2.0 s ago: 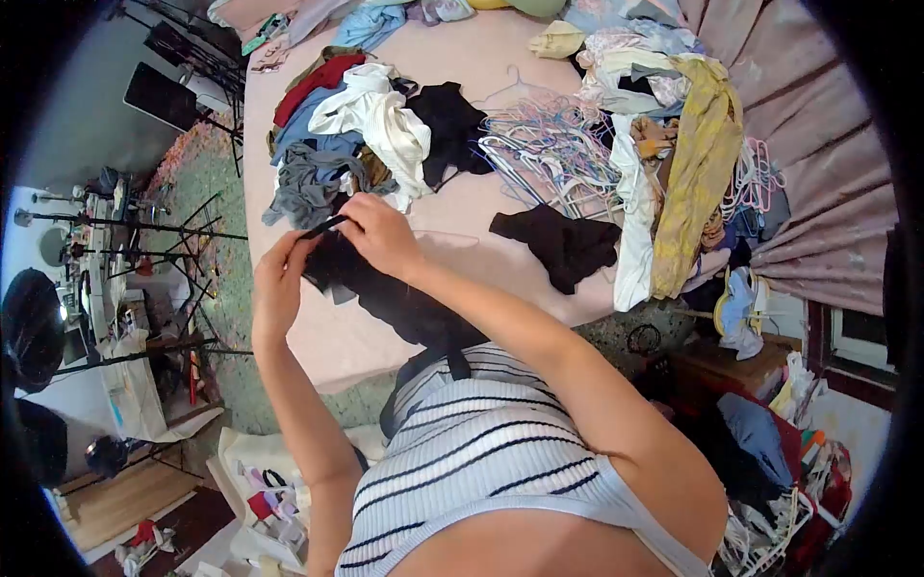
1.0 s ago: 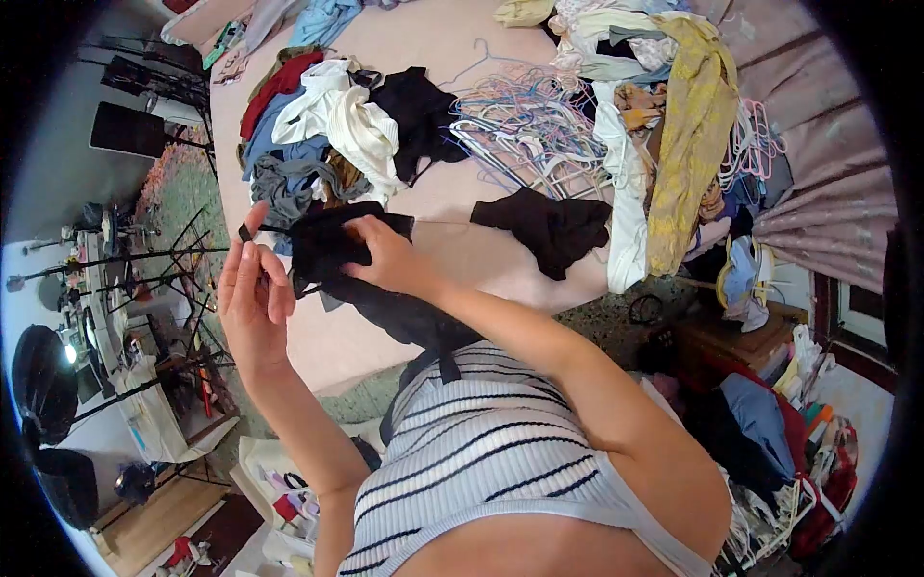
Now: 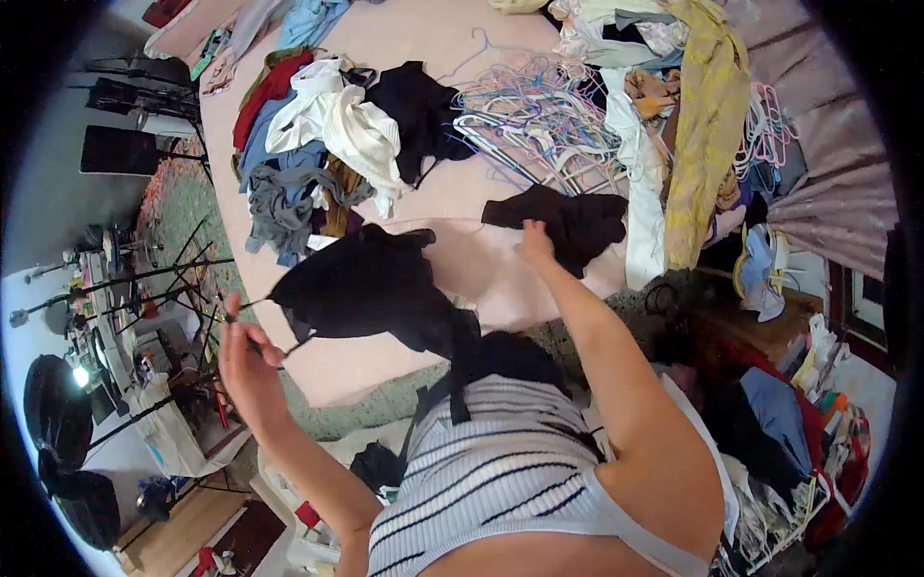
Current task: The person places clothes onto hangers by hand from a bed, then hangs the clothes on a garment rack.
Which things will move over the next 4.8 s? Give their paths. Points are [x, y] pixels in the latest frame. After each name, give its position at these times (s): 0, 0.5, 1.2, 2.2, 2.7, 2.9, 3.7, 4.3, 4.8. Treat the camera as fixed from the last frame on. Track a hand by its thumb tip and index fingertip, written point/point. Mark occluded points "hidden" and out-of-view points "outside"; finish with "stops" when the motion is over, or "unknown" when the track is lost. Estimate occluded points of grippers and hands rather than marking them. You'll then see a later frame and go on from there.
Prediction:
black camisole top: [368, 288] [413, 252] hidden [415, 247] [379, 291] [354, 315] [247, 436] [239, 479] [226, 416]
dark brown knit vest: [566, 224] [555, 237] [513, 248] stops
pink notched hanger: hidden hidden [600, 215] [572, 207] [476, 216] [364, 243] [160, 382] [140, 439] [111, 477]
left hand: [232, 325]/[236, 298] [325, 266]/[330, 252] unknown
right hand: [514, 244]/[523, 221] [525, 263]/[535, 245] [572, 207]/[584, 200] [584, 207]/[583, 211] [533, 204]/[528, 214] [454, 185]/[450, 187] [187, 327]/[187, 317] [187, 434]/[185, 430] [294, 377]/[272, 359]

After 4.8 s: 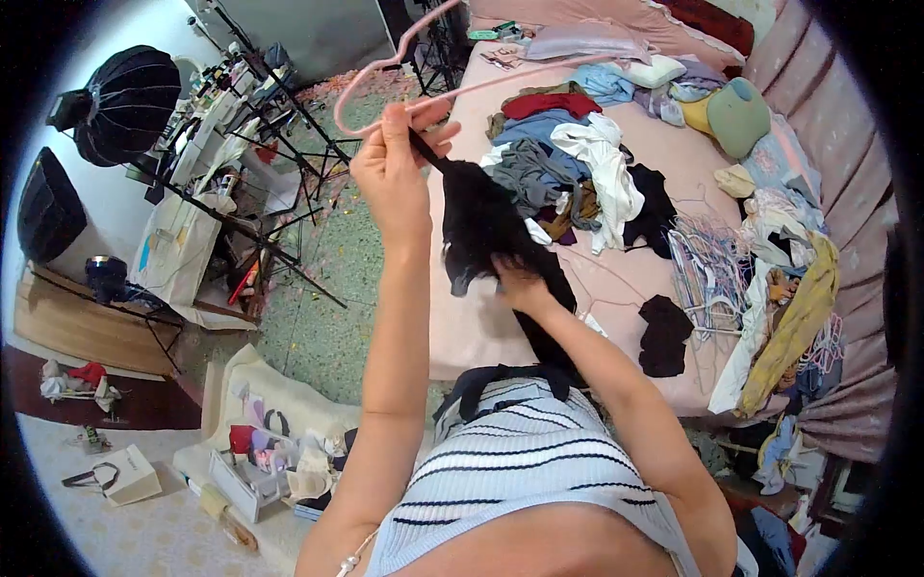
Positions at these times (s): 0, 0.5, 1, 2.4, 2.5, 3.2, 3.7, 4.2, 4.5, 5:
black camisole top: [494, 238] [494, 247] [495, 255] [470, 275] [470, 275] [442, 299] [458, 310] stops
dark brown knit vest: [664, 336] [664, 336] [664, 336] [664, 336] [664, 336] [664, 336] [664, 336] [665, 333] [660, 340] [627, 308]
pink notched hanger: [469, 58] [350, 62] [383, 76] [439, 154] [421, 153] [465, 186] [485, 232] stops
left hand: [389, 105]/[428, 106] [279, 135]/[305, 130] [286, 170]/[311, 159] [327, 203]/[347, 192] [346, 220]/[358, 200] [414, 327]/[413, 329] [425, 320]/[422, 319] [513, 317]/[513, 321] [564, 314]/[562, 317] [615, 287]/[628, 293]
right hand: [496, 289]/[493, 258] [623, 196]/[629, 197] [623, 172]/[643, 178] [581, 134]/[556, 148] [577, 122]/[548, 138] [546, 189]/[532, 197] [523, 235]/[525, 241] [634, 334]/[647, 328] [660, 331]/[678, 342] [650, 343]/[637, 342]

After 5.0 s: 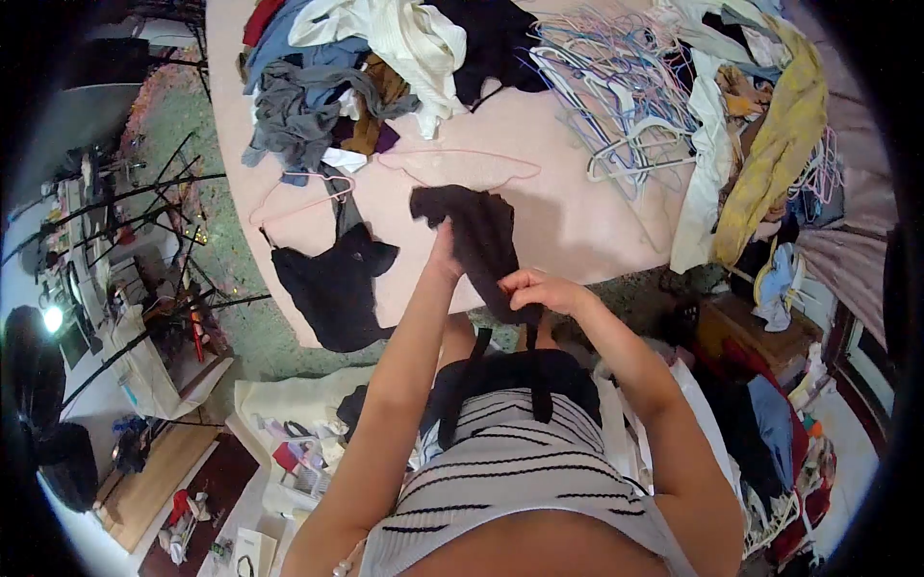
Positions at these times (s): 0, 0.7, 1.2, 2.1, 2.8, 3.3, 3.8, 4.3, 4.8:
dark brown knit vest: [476, 242] [320, 286] [246, 385] [153, 316] [150, 222] [170, 306] [308, 351] [388, 304] [409, 256]
left hand: [455, 204]/[481, 198] [285, 243]/[319, 199] [234, 316]/[262, 265] [55, 273]/[58, 254] [31, 215]/[49, 191] unknown
right hand: [514, 307]/[498, 305] [408, 245]/[419, 245] [254, 335]/[246, 315] [110, 79]/[122, 69] unknown

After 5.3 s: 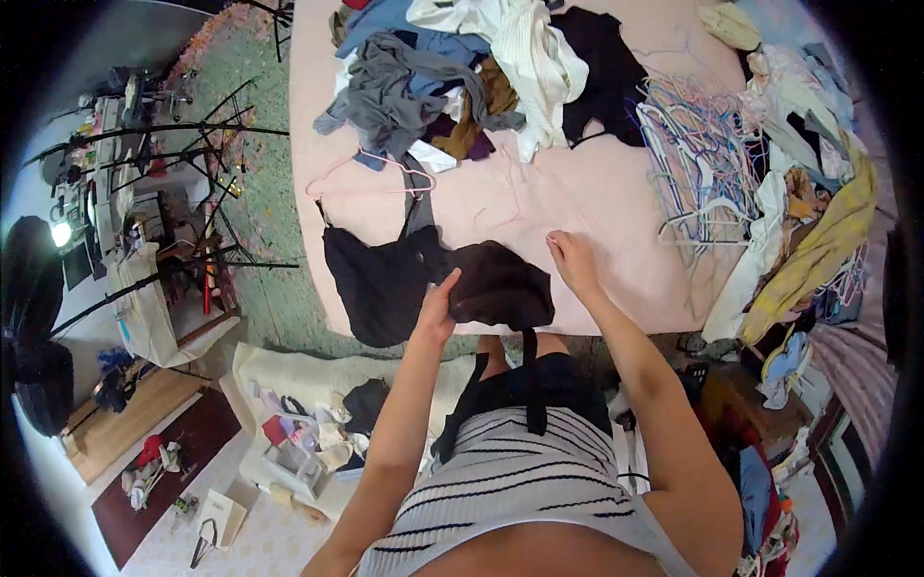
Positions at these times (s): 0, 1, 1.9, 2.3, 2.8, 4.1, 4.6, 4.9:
dark brown knit vest: [498, 286] [467, 303] [426, 395] [429, 413] [402, 412] [296, 420] [631, 62] [486, 134]
thin pink hanger: [531, 195] [478, 230] [518, 418] [622, 496] [332, 123] hidden hidden hidden
left hand: [457, 271]/[468, 271] [253, 265]/[291, 263] [60, 373]/[34, 361] [59, 470]/[43, 347] unknown
right hand: [553, 241]/[553, 241] [678, 337]/[648, 323] unknown

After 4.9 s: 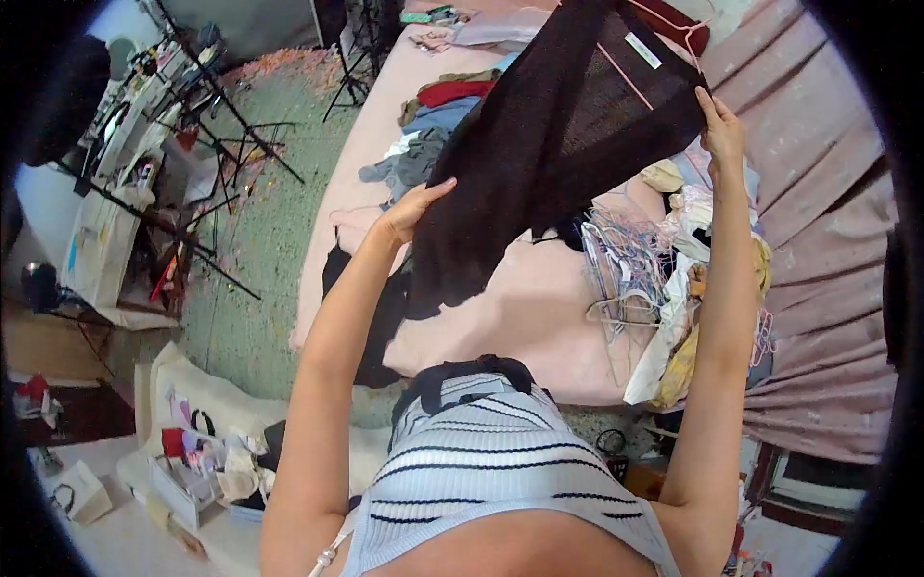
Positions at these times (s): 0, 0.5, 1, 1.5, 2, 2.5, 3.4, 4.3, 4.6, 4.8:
dark brown knit vest: [549, 144] [434, 186] [369, 296] stops
thin pink hanger: [642, 50] [467, 107] [368, 226] [367, 254] stops
gray buttoned cardigan: [417, 162] [417, 162] [417, 162] [417, 162] [417, 162] [438, 217] [481, 240] [584, 295] [613, 293] [610, 285]
left hand: [455, 181]/[468, 191] [384, 277]/[387, 272] [335, 341]/[337, 345] [392, 304]/[397, 307] [397, 295]/[402, 300] [428, 211]/[450, 208] [490, 199]/[519, 194] [545, 298]/[544, 275] [565, 278]/[569, 271] [570, 265]/[580, 256]
right hand: [697, 89]/[690, 95] [515, 109]/[520, 122] [397, 211]/[405, 209] [450, 234]/[459, 225] [434, 182]/[432, 184] [469, 265]/[457, 273] [539, 251]/[561, 230] [619, 275]/[619, 270] [607, 273]/[613, 270] [634, 275]/[642, 272]

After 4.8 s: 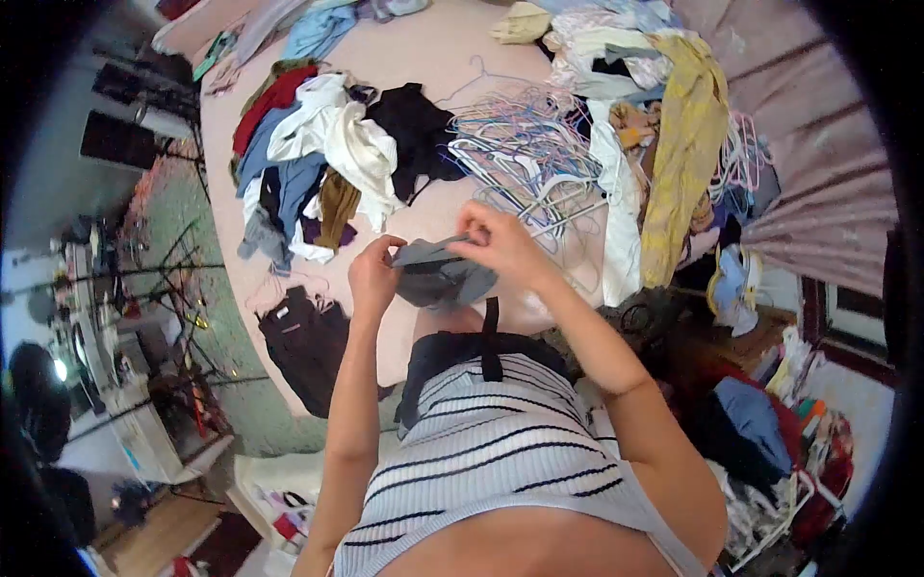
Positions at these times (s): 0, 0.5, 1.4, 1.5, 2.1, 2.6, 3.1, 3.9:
gray buttoned cardigan: [442, 273] [475, 235] [479, 232] [478, 235] [412, 237] [390, 244] [286, 251] [237, 219]
pale green hanger: [566, 252] [566, 252] [545, 245] [542, 247] [527, 177] [440, 179] [236, 167] [57, 299]
left hand: [394, 267]/[401, 248] [448, 241]/[456, 230] [452, 232]/[459, 247] [450, 227]/[460, 239] [387, 220]/[388, 210] [351, 232]/[344, 226] [196, 237]/[208, 223] [66, 314]/[82, 295]
right hand: [455, 253]/[465, 238] [525, 248]/[522, 232] [554, 230]/[566, 224] [552, 229]/[562, 225] [576, 196]/[575, 189] [422, 172]/[420, 156] [305, 315]/[258, 277] [296, 222]/[299, 169]

